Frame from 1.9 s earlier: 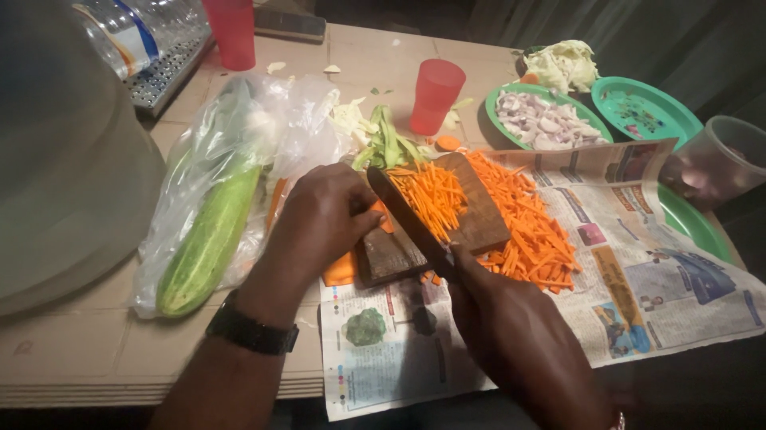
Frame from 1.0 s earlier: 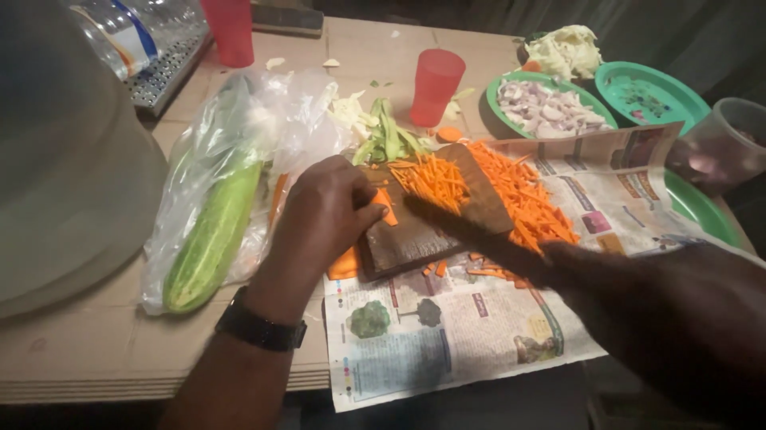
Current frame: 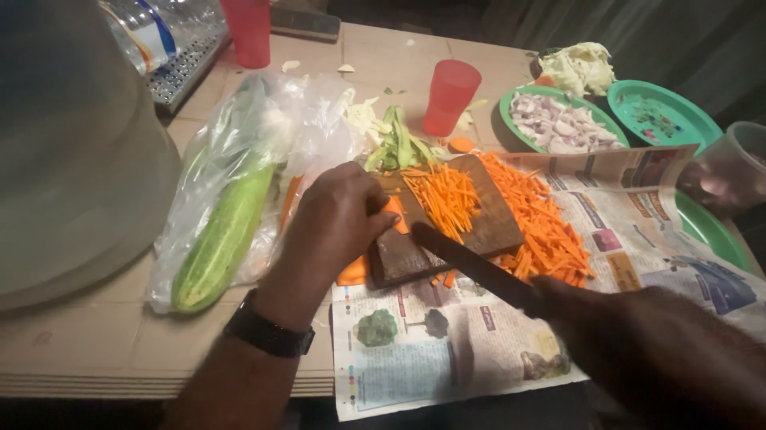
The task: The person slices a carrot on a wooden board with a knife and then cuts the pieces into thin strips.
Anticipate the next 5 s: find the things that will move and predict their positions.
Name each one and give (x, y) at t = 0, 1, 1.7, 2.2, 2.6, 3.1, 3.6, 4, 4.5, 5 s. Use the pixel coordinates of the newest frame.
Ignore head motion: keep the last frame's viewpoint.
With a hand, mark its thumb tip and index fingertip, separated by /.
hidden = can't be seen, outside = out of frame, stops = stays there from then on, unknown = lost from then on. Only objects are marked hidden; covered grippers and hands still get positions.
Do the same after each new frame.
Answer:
dark-bladed kitchen knife: (481, 270) (440, 228) (447, 230) (467, 223) (440, 230) (431, 226) (431, 226) (432, 228) (430, 226) (425, 222)
right hand: (562, 319)/(539, 292) (501, 289)/(489, 271) (510, 275)/(496, 270) (548, 290)/(523, 252) (496, 289)/(485, 260) (491, 281)/(480, 268) (487, 287)/(478, 266) (487, 287)/(475, 266) (487, 290)/(473, 254) (485, 277)/(481, 278)

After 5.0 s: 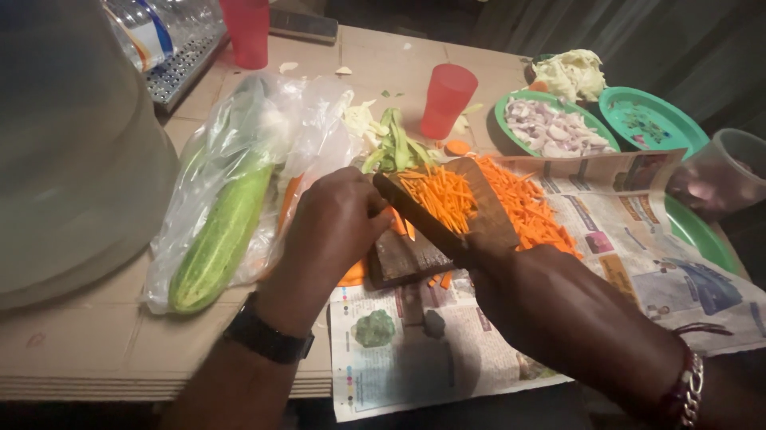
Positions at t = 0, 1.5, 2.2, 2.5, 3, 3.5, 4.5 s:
dark-bladed kitchen knife: (424, 222) (432, 231) (441, 239) (479, 274) (437, 232) (431, 233) (421, 225)
right hand: (482, 278)/(479, 278) (485, 282)/(480, 278) (500, 296)/(495, 293) (566, 328)/(553, 322) (500, 297)/(482, 260) (493, 294)/(477, 268) (475, 276)/(471, 278)

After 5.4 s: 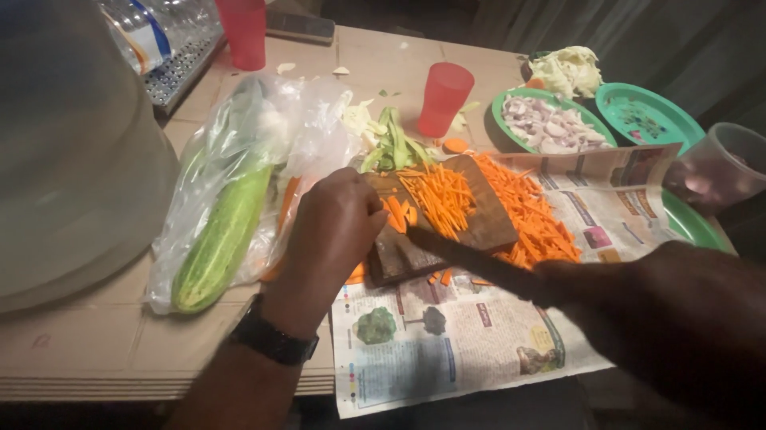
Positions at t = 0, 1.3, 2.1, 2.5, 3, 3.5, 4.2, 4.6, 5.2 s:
dark-bladed kitchen knife: (481, 264) (420, 225) (447, 246) (473, 270) (445, 227) (441, 251) (453, 259) stops
left hand: (382, 215)/(372, 215) (384, 217)/(375, 217) (386, 218)/(374, 216) (382, 215)/(372, 217) (381, 210)/(372, 205) (377, 216)/(369, 208) (381, 223)/(378, 213) (361, 206)/(366, 196) (357, 208)/(361, 196)
right hand: (567, 326)/(546, 307) (475, 281)/(471, 271) (510, 309)/(508, 316) (571, 336)/(539, 304) (500, 303)/(488, 270) (488, 321)/(484, 294) (507, 334)/(502, 314) (509, 329)/(502, 313) (507, 333)/(495, 302)

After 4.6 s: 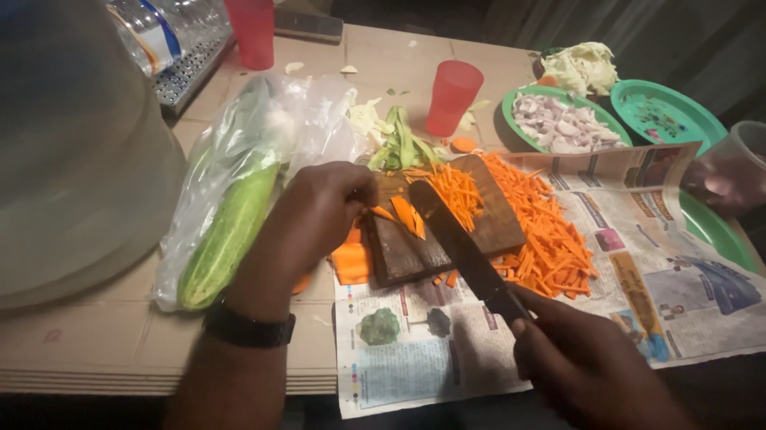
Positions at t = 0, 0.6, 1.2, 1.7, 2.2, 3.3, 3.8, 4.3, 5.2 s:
dark-bladed kitchen knife: (464, 253) (465, 255) (435, 252) (453, 256) (433, 238) (431, 223) (434, 231) (434, 232) (449, 253)
stack of carrot slices: (397, 215) (397, 213) (380, 211) (388, 214) (389, 215) (394, 218) (396, 222) (403, 223) (403, 218)
left hand: (366, 204)/(370, 194) (362, 207)/(365, 195) (360, 214)/(364, 204) (374, 198)/(383, 185) (380, 212)/(375, 200) (378, 207)/(372, 200) (378, 203)/(375, 195) (381, 211)/(383, 206) (382, 211)/(376, 209)
right hand: (517, 330)/(510, 313) (515, 334)/(503, 302) (481, 333)/(480, 290) (499, 334)/(492, 294) (478, 310)/(467, 283) (487, 276)/(486, 278) (500, 288)/(496, 284) (494, 295)/(479, 258) (509, 316)/(505, 303)

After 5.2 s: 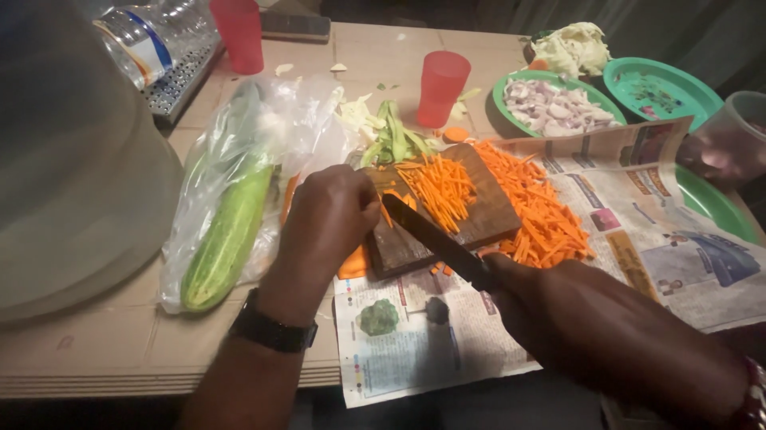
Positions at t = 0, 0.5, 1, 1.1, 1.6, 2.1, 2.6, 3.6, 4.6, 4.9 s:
dark-bladed kitchen knife: (440, 242) (472, 260) (453, 245) (475, 229) (455, 240) (449, 243) (449, 241) (441, 236) (425, 218) (424, 220)
stack of carrot slices: (389, 209) (392, 206) (390, 204) (391, 202) (385, 209) (385, 209) (385, 209) (385, 209) (376, 206) (374, 208)
left hand: (375, 205)/(368, 203) (374, 204)/(366, 201) (369, 201)/(363, 195) (367, 199)/(361, 194) (365, 191)/(345, 188) (364, 189)/(341, 186) (365, 186)/(341, 185) (358, 181)/(360, 173) (366, 193)/(362, 189) (364, 193)/(362, 189)
right hand: (501, 301)/(498, 289) (566, 324)/(540, 294) (507, 337)/(499, 289) (512, 323)/(507, 282) (485, 317)/(493, 268) (484, 322)/(487, 276) (482, 319)/(488, 272) (486, 309)/(484, 261) (473, 285)/(463, 249) (465, 291)/(463, 244)

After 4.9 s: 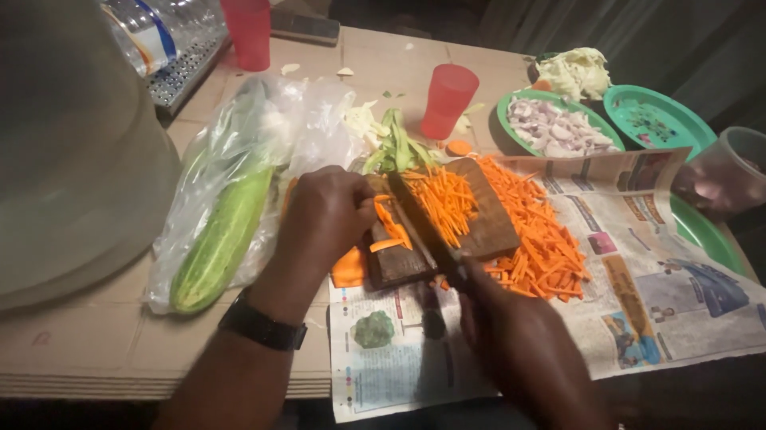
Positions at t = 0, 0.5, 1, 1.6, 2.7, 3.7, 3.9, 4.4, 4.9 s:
right hand: (464, 304)/(464, 257) (463, 313)/(457, 257) (462, 305)/(457, 263) (461, 309)/(460, 261) (453, 305)/(455, 258) (463, 303)/(455, 260) (465, 301)/(463, 257) (453, 301)/(448, 255) (462, 300)/(463, 252)

